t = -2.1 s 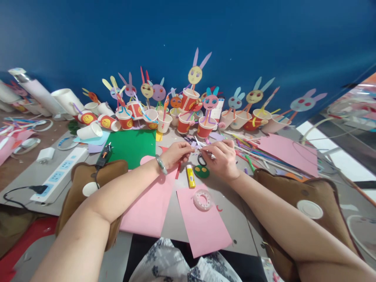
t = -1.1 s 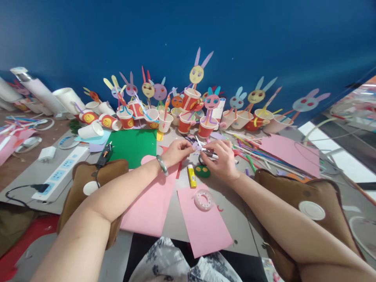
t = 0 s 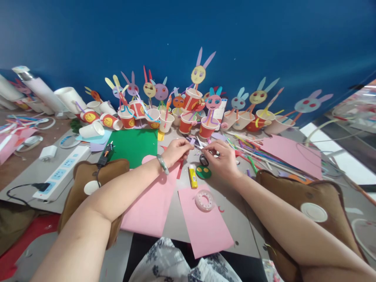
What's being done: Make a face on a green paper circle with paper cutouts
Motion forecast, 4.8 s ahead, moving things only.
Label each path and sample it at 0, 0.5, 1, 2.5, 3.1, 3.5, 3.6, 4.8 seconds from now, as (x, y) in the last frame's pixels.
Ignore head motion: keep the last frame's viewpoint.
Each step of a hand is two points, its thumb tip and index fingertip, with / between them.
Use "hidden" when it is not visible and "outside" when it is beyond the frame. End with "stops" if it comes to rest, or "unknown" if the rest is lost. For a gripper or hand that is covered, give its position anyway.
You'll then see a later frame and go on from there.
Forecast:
small purple paper cutout: (193, 143) (193, 142) (195, 150) (196, 149) (198, 150) stops
left hand: (195, 146)/(191, 149) (196, 147)/(191, 151) (198, 152)/(191, 154) (199, 152)/(190, 148) (193, 152)/(196, 150) (200, 155)/(200, 151) (201, 155)/(201, 152) (198, 155)/(199, 152)

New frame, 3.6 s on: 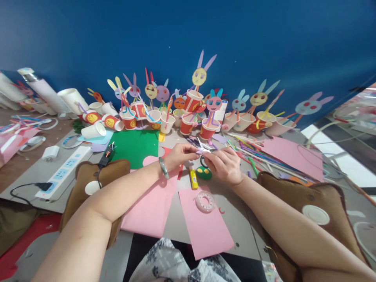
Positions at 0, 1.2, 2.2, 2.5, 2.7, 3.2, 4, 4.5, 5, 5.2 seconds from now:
left hand: (202, 156)/(201, 154) (199, 156)/(200, 153) (198, 172)/(196, 168) (197, 171)/(196, 171) (196, 172)/(197, 169) (196, 172)/(196, 169) (204, 156)/(200, 155) (202, 152)/(199, 154) (209, 159)/(206, 161) (208, 159)/(204, 161)
right hand: (205, 156)/(202, 156) (202, 149)/(205, 153) (201, 148)/(205, 152) (202, 150)/(204, 153) (201, 153)/(200, 154) (200, 154)/(199, 154) (202, 150)/(204, 153) (203, 150)/(202, 151) stops

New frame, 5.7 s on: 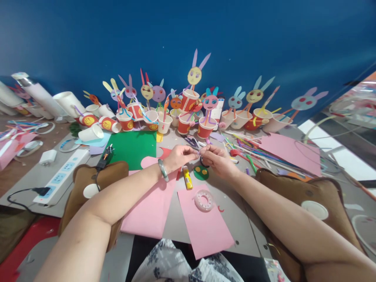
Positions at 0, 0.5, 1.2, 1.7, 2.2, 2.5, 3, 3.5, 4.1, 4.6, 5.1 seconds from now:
left hand: (202, 156)/(198, 157) (201, 154)/(196, 157) (196, 153)/(194, 155) (196, 153)/(194, 155) (195, 153)/(194, 156) (194, 154)/(193, 156) (195, 151)/(193, 156) (195, 149)/(192, 154) (197, 155)/(192, 159) (195, 149)/(192, 156) (197, 160)/(194, 161)
right hand: (200, 150)/(204, 154) (199, 152)/(201, 154) (196, 152)/(200, 156) (197, 152)/(199, 155) (196, 153)/(198, 156) (196, 153)/(198, 156) (198, 151)/(199, 154) (196, 154)/(201, 153) (196, 153)/(201, 158) (196, 155)/(198, 158) (194, 157)/(198, 160)

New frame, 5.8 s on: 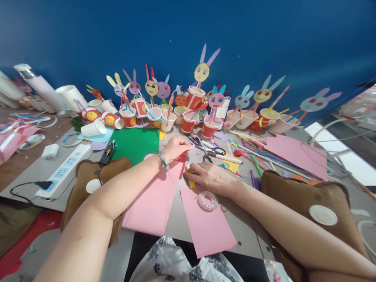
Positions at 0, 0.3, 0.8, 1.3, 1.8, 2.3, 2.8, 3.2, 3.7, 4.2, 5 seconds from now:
small purple paper cutout: (193, 146) (193, 146) (196, 147) (197, 149) (198, 151) (198, 150) (199, 152) (199, 153) (198, 151) (198, 154) (198, 151)
yellow glue stick: (191, 177) (191, 175) (210, 157) (209, 158) (209, 159) (210, 159) (209, 160) (208, 161) (211, 162) (203, 165) (209, 165)
left hand: (194, 147)/(190, 150) (198, 147)/(191, 152) (198, 147)/(194, 149) (201, 148)/(197, 151) (200, 149)/(197, 152) (202, 149)/(198, 152) (202, 151)/(198, 153) (201, 152)/(198, 154) (200, 147)/(196, 151) (200, 153)/(197, 156) (201, 147)/(197, 151)
right hand: (194, 175)/(187, 174) (193, 173)/(191, 171) (202, 157)/(204, 153) (201, 157)/(203, 153) (201, 157)/(203, 156) (201, 158)/(204, 155) (200, 158)/(203, 157) (200, 158)/(203, 158) (201, 159)/(205, 159) stops

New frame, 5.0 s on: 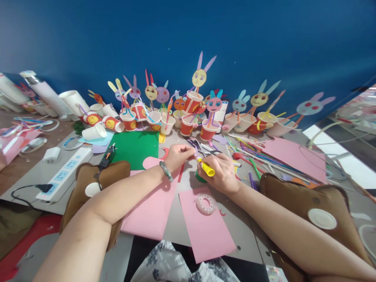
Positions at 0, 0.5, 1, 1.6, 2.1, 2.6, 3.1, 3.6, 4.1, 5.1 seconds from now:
small purple paper cutout: (196, 154) (198, 156) (196, 151) (197, 152) (196, 153) (188, 142) (189, 145) (194, 146) (182, 152) (171, 154)
yellow glue stick: (207, 168) (203, 167) (206, 167) (209, 162) (207, 165) (194, 171) (190, 175) (186, 173) stops
left hand: (199, 150)/(195, 154) (199, 155)/(196, 159) (200, 150)/(195, 154) (202, 151)/(196, 154) (202, 154)/(197, 158) (191, 139)/(188, 142) (192, 143)/(189, 146) (199, 144)/(194, 146) (188, 152)/(182, 153) (174, 154)/(168, 152)
right hand: (198, 164)/(201, 164) (198, 165)/(197, 162) (199, 164)/(202, 165) (201, 160)/(205, 160) (198, 162)/(202, 163) (197, 166)/(193, 166) (194, 169)/(190, 169) (195, 168)/(189, 167) (194, 168)/(191, 166) (203, 159)/(198, 158)

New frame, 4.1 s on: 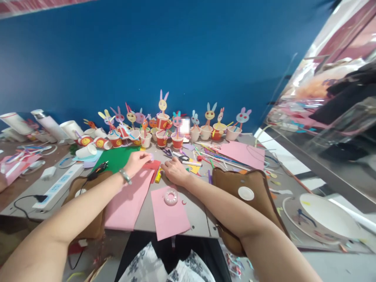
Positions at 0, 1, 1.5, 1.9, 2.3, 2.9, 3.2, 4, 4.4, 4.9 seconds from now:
small purple paper cutout: (151, 157) (146, 160) (155, 159) (154, 159) (155, 159) (157, 162) stops
red paper cup with pink face and teal bow: (177, 141) (177, 141) (177, 141) (171, 140) (170, 142) (175, 141) (177, 140) (177, 139) (176, 139) (174, 140)
left hand: (154, 156)/(152, 158) (148, 160)/(144, 159) (159, 160)/(154, 160) (156, 159)/(153, 159) (156, 157)/(153, 157) (158, 160)/(156, 163) stops
right hand: (165, 169)/(163, 169) (170, 162)/(168, 162) (179, 151)/(175, 147) (174, 151)/(169, 146) (172, 154)/(167, 148) (175, 154)/(173, 148) (176, 153)/(173, 146) (177, 153)/(173, 145) (175, 153)/(171, 146) (168, 159)/(165, 160)

